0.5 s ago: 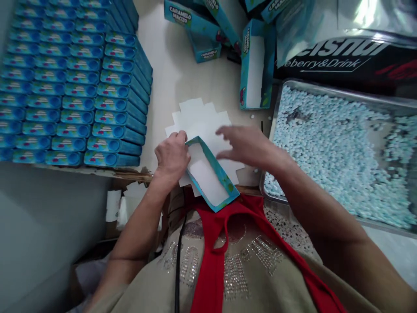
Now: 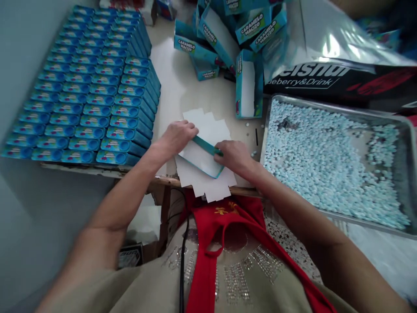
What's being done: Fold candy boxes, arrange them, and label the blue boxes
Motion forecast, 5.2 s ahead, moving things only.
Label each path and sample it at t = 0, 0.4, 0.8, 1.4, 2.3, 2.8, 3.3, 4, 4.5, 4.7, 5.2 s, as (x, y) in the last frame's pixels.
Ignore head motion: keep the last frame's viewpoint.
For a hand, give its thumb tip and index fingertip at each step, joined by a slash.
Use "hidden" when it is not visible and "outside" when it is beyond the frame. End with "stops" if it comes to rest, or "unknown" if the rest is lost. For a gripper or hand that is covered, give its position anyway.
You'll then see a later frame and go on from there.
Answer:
teal cardboard candy display box: (201, 155) (199, 158) (201, 158) (335, 14) stops
teal candy display box with white inside: (207, 181) (207, 181) (207, 181) (205, 161) (226, 161) (215, 168) (218, 162) (221, 163) (218, 167) (217, 170) (204, 163)
left hand: (190, 136)/(196, 138) (190, 137)/(194, 141) (191, 137)/(192, 140) (190, 131)/(186, 118) (190, 130)/(186, 120) (200, 147)/(204, 127) (201, 132)/(196, 130) (205, 126)/(194, 119) (204, 136)/(204, 131) (201, 141)/(201, 137) unknown
right hand: (219, 155)/(219, 154) (217, 150)/(212, 151) (213, 150)/(208, 150) (359, 1)/(304, 94) (250, 141)/(250, 123) (226, 132)/(223, 135) (225, 132)/(218, 130) (222, 132)/(215, 128) (221, 125)/(214, 133) (212, 136)/(212, 137) (212, 128)/(210, 128)

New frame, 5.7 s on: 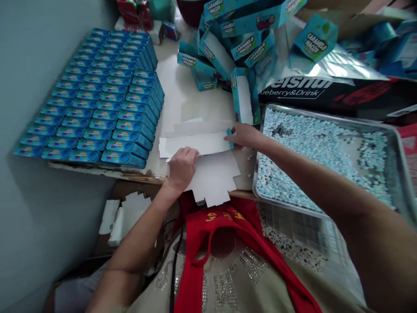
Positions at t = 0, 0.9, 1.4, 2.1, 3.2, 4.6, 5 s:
teal candy display box with white inside: (197, 143) (195, 146) (204, 146) (199, 145) (209, 172) (209, 179) (210, 183)
left hand: (204, 154)/(200, 161) (204, 155)/(197, 154) (193, 140)/(194, 144) (190, 144)/(189, 151) (203, 149)/(193, 139) (208, 142)/(208, 142) (207, 148)/(207, 145)
right hand: (226, 139)/(230, 136) (208, 151)/(212, 151) (231, 142)/(225, 151) (204, 151)/(199, 146) (230, 155)/(216, 161) unknown

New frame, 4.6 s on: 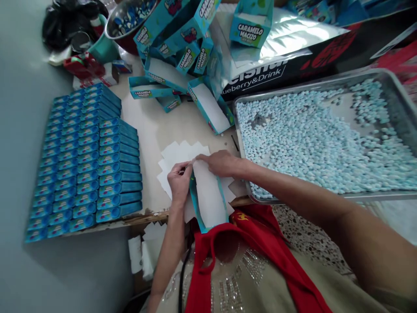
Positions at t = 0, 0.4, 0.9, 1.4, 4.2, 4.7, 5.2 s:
teal candy display box with white inside: (208, 196) (212, 199) (210, 197) (209, 198) (281, 3) stops
teal candy display box with white inside: (177, 158) (177, 158) (177, 158) (177, 158) (203, 184) (196, 185) (194, 193)
left hand: (191, 165)/(192, 164) (193, 171)/(192, 168) (192, 174)/(186, 166) (189, 174)/(188, 171) (179, 167)/(166, 156) (154, 153)/(145, 142) (161, 179)/(167, 167)

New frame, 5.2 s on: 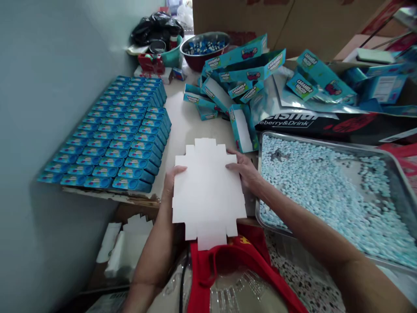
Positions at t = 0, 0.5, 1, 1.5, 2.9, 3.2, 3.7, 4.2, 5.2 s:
teal candy display box with white inside: (207, 191) (216, 195) (215, 194) (213, 196) (197, 167) (198, 166) (198, 172) (210, 176) (197, 171)
left hand: (186, 167)/(190, 160) (201, 171)/(193, 151) (206, 157)/(202, 152) (207, 162)/(207, 159) (203, 180)/(203, 183) (204, 173)/(202, 174) (205, 181)/(199, 180) (197, 162)/(201, 168) (191, 187)/(186, 185)
right hand: (228, 166)/(226, 150) (219, 160)/(215, 160) (223, 164)/(220, 152) (214, 160)/(213, 164) (224, 162)/(231, 165) (219, 178)/(218, 177) (209, 181)/(215, 178) (228, 177)/(224, 179) (201, 183)/(201, 182)

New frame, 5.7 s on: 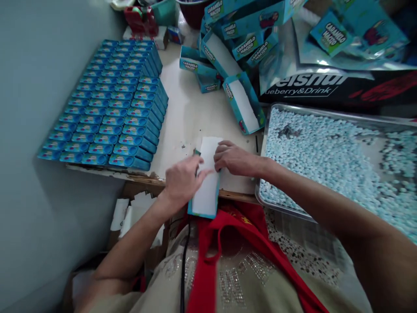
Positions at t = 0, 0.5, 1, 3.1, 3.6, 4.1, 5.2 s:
teal candy display box with white inside: (206, 178) (207, 180) (203, 179) (189, 167) (192, 168) (185, 157) (177, 136)
left hand: (207, 173)/(199, 166) (196, 151)/(199, 146) (190, 144)/(189, 147) (198, 137)/(198, 139) (198, 138)/(200, 139) (191, 170)/(189, 171) (189, 150)/(182, 135)
right hand: (225, 166)/(217, 174) (222, 157)/(218, 154) (210, 151)/(199, 147) (203, 141)/(205, 140) (202, 143)/(203, 144) (203, 146)/(205, 141) unknown

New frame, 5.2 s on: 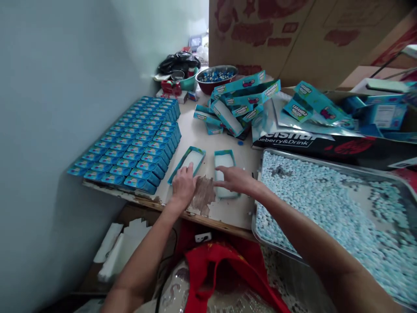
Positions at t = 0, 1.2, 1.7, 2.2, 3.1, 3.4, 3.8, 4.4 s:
teal candy display box with white inside: (188, 165) (183, 179) (177, 174) stops
open teal candy display box: hidden (208, 106) (187, 137) (182, 123) (173, 100) stops
open teal candy display box: hidden (225, 123) (206, 144) (197, 148) (197, 152) stops
bunch of small blue candy boxes: (168, 131) (168, 131) (168, 131) (168, 131) (168, 131) (169, 136) (167, 133) (180, 89)
left hand: (196, 178)/(192, 165) (196, 211)/(196, 195) (219, 210)/(220, 195) (200, 155)/(203, 152) (156, 147)/(162, 142) (163, 155)/(165, 145) stops

